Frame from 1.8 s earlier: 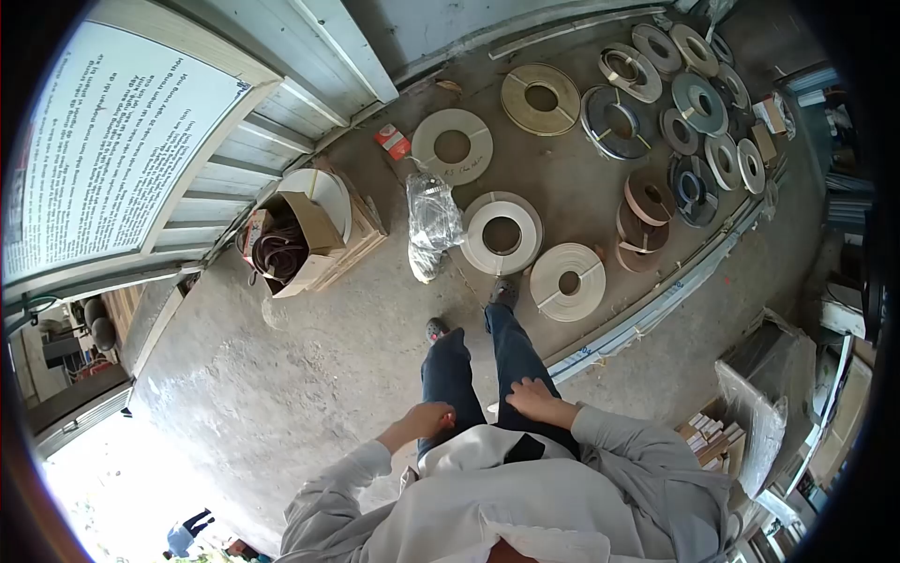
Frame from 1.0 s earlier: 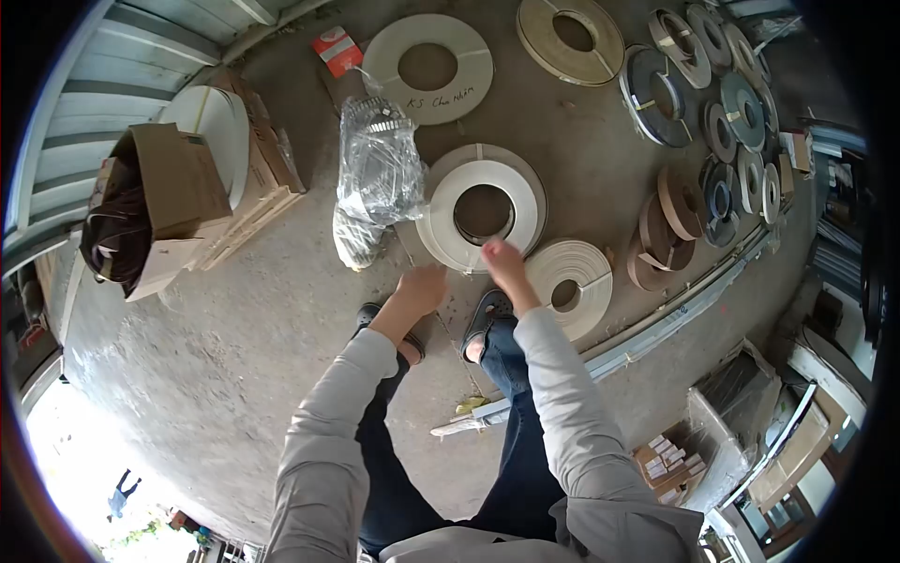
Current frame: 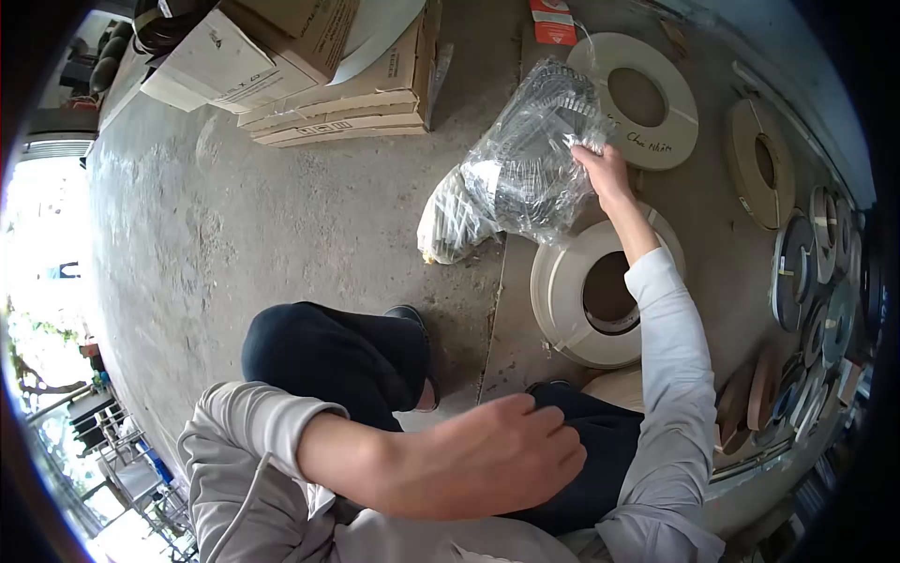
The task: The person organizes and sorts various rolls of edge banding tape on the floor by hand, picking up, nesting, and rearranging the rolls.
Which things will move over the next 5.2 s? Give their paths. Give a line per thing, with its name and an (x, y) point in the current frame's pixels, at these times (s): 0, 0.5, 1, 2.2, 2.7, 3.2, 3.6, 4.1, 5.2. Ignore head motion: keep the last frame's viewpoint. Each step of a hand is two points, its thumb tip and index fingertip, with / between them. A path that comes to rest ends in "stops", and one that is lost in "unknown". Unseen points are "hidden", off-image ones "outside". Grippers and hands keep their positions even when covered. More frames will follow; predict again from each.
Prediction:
clear plastic-wrapped bundle of metallic coils: (534, 152) (517, 173) (513, 218) (508, 122) (605, 138) (603, 101) (558, 151) (504, 130) (514, 124)
left hand: (535, 470)/(554, 447) (496, 225)/(473, 161) (471, 232)/(478, 167) (462, 235)/(460, 216) (602, 228)/(599, 223) (591, 238)/(598, 249) (583, 120)/(591, 133) (514, 93)/(508, 69) outside
right hand: (571, 143)/(575, 145) (509, 281)/(508, 274) (546, 292)/(555, 257) (555, 88)/(542, 91) (694, 122)/(666, 106) (656, 126)/(638, 114) (606, 150)/(587, 144) (538, 127)/(524, 136) (521, 401)/(544, 344)

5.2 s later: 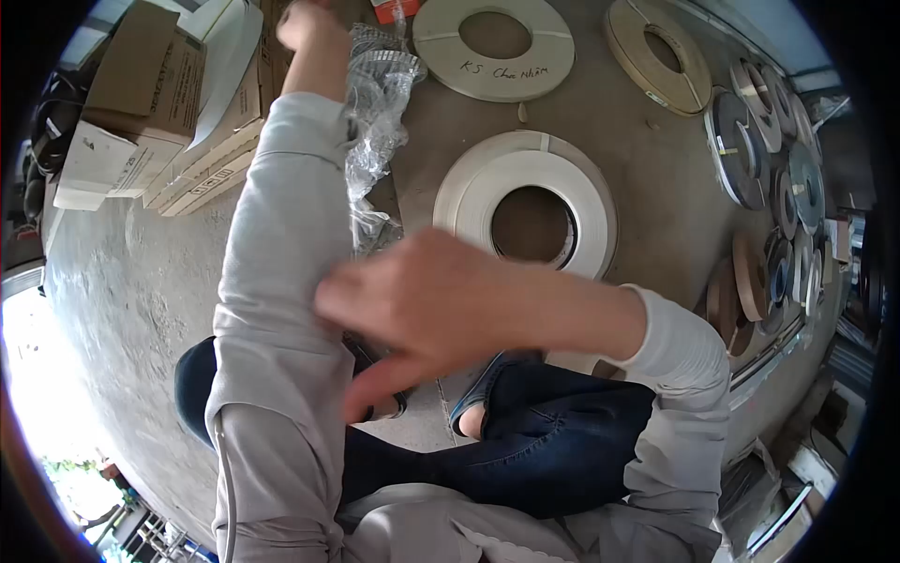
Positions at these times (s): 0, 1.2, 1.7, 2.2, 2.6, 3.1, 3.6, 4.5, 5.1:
small white edge banding roll: (532, 225) (532, 229) (482, 298) (530, 254) (533, 238) stops
pale edge banding roll marked KS: (494, 37) (494, 37) (494, 37) (494, 37) (494, 37) (497, 29) (504, 29) (481, 48) (506, 54)
left hand: (292, 4)/(298, 3) (361, 354)/(367, 298) (433, 317)/(446, 211) (433, 311)/(433, 202) (434, 314)/(434, 209) (331, 351)/(292, 231) (320, 347)/(285, 222) (432, 82)/(425, 89) (477, 92)/(476, 92)
right hand: (353, 377)/(361, 308) (574, 199)/(591, 170) (511, 289)/(510, 272) (574, 223)/(588, 185) (552, 123)/(565, 100) (479, 95)/(486, 55) (499, 62)/(519, 37) (545, 91)/(544, 106) (579, 89)/(577, 93)

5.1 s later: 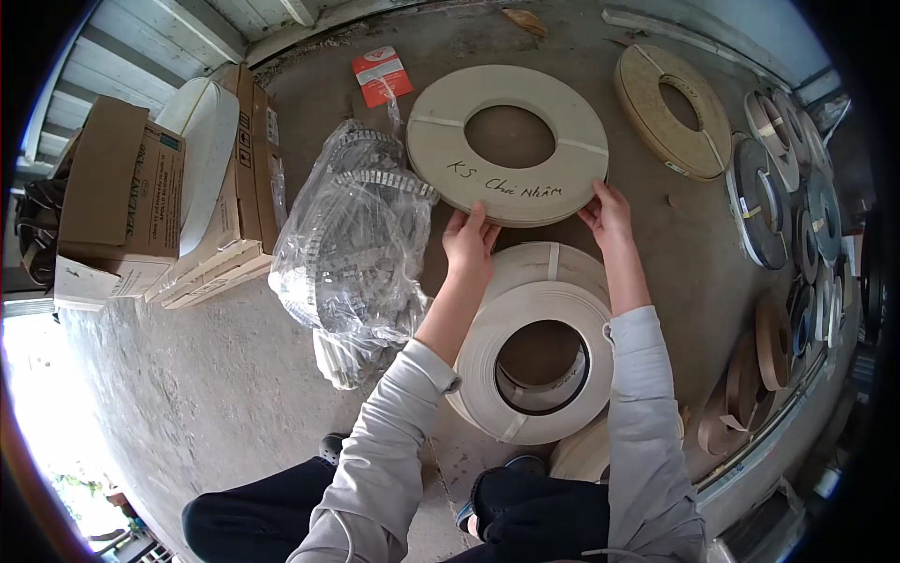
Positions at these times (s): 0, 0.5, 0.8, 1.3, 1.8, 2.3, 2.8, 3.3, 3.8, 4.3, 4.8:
small white edge banding roll: (540, 365) (540, 365) (540, 365) (543, 367) (553, 371) (552, 369) (545, 368) (543, 374) (539, 385) (543, 397) (553, 382)
pale edge banding roll marked KS: (509, 139) (491, 119) stops
large off-white edge banding roll marked Minh HP: (536, 338) (536, 338) (536, 338) (536, 342) (546, 349) (543, 346) (539, 344) (538, 350) (536, 353) (540, 367) (549, 350)
left hand: (475, 202)/(475, 199) (431, 186)/(412, 180) (456, 312)/(433, 277) (463, 325)/(443, 304) (489, 357)/(438, 304) (483, 347)/(445, 308) (490, 361)/(430, 305) (484, 361)/(430, 303) (471, 360)/(425, 308) (479, 384)/(431, 353) (489, 374)/(441, 326)
right hand: (593, 180)/(591, 182) (570, 153)/(578, 147) (617, 264)/(620, 246) (593, 360)/(644, 323) (596, 369)/(640, 331) (621, 339)/(631, 333) (624, 326)/(625, 331) (628, 335)/(623, 336) (613, 363)/(635, 345) (620, 364)/(633, 348) (629, 353)/(639, 345)

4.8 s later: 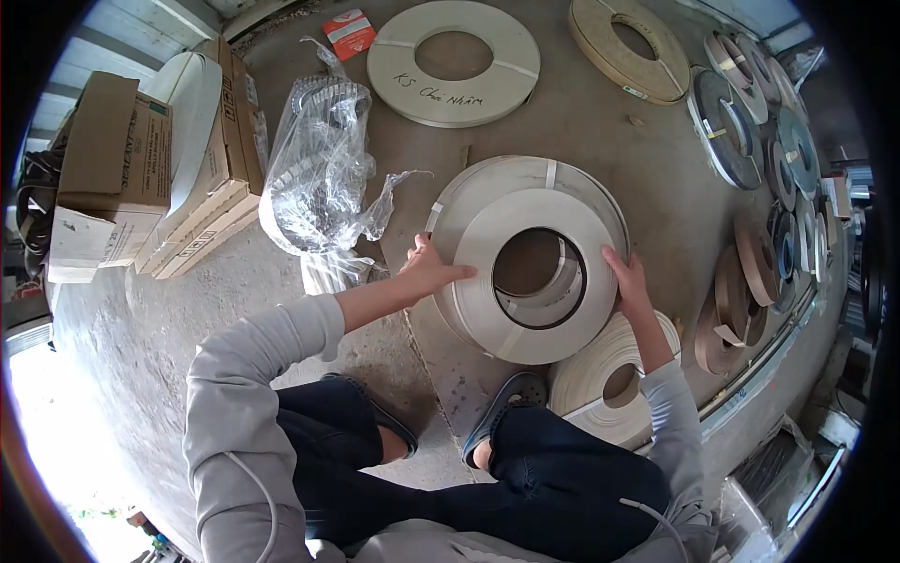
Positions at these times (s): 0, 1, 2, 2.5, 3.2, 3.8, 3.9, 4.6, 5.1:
small white edge banding roll: (537, 277) (527, 267) (551, 279) (544, 270) (529, 259) (531, 258) (531, 259) (544, 264) (541, 259)
left hand: (473, 275)/(423, 240) (362, 248)/(343, 192) (487, 276)/(463, 262) (473, 259)/(456, 255) (457, 223)/(432, 223) (461, 226)/(424, 225) (466, 222)/(425, 224) (466, 212)/(447, 219) (474, 207)/(448, 217)
right hand: (608, 248)/(619, 250) (554, 144)/(557, 124) (597, 279)/(623, 245) (593, 268)/(616, 231) (600, 229)/(605, 231) (598, 215)/(610, 213) (601, 219)/(612, 214) (639, 218)/(627, 230) (629, 234)/(624, 223)

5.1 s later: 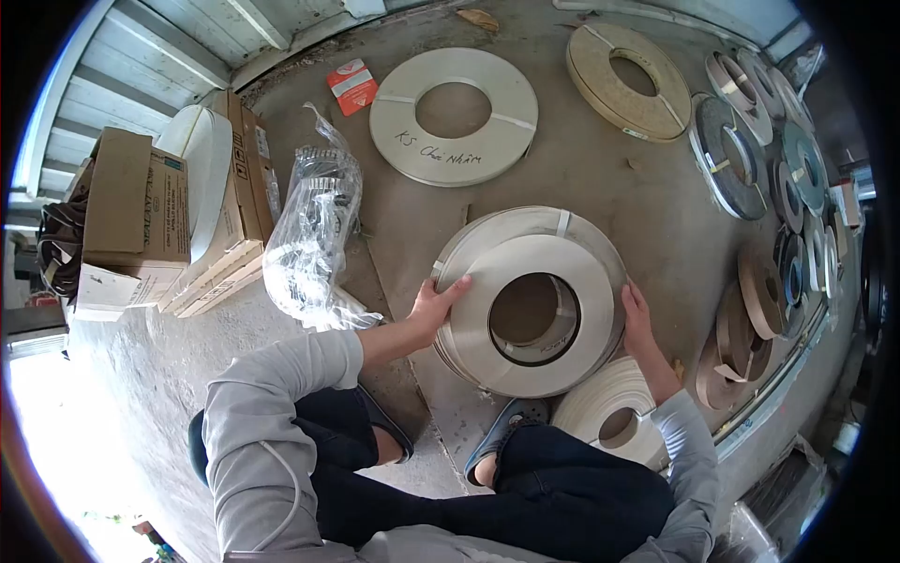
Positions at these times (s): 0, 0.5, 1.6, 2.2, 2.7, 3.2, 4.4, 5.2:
small white edge banding roll: (533, 318) (483, 184) (450, 103) (447, 100) (511, 138) (527, 315) (602, 267) (658, 238)
large off-white edge banding roll marked Minh HP: (530, 303) (482, 179) (452, 111) stops
left hand: (468, 274)/(448, 276) (404, 159)/(388, 178) (409, 121)/(364, 125) (424, 120)/(370, 115) (466, 150)/(440, 146) (457, 337)/(445, 326) (452, 296)/(419, 280) (465, 279)/(426, 267)
right hand: (623, 287)/(620, 275) (574, 148)/(571, 140) (528, 114)/(540, 104) (486, 108)/(524, 91) (560, 150)/(590, 131) (573, 321)/(605, 290) (642, 264)/(665, 243) (564, 249)/(588, 241)

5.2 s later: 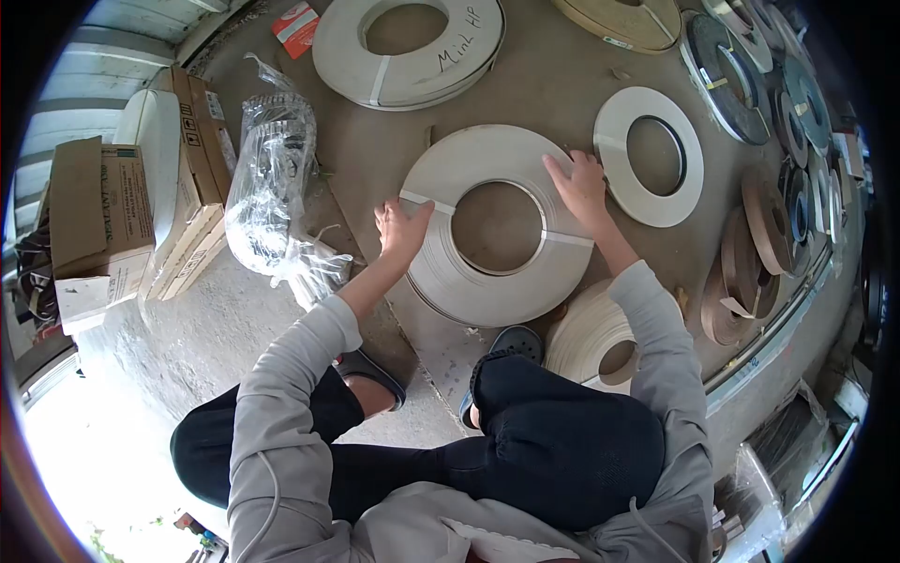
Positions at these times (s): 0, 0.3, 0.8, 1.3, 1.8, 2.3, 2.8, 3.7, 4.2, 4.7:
large off-white edge banding roll with white straps: (496, 225) (499, 226) (529, 173) (540, 115) (495, 166) (493, 157) (395, 142) (490, 93) (404, 27) (404, 32)
left hand: (435, 206)/(393, 199) (417, 185)/(404, 194) (411, 179)/(395, 148) (465, 74)/(431, 53) (395, 79)/(395, 93) (349, 111)/(365, 125) (259, 152)/(282, 156) (373, 110)/(378, 111) (308, 46)/(296, 46) (316, 59)/(315, 62)
right hand: (544, 166)/(573, 157) (566, 146)/(577, 160) (680, 188)/(672, 172) (639, 150)/(630, 141) (597, 160)/(579, 168) (640, 112)/(617, 123) (498, 55)/(500, 72) (567, 24)/(566, 37) outside outside

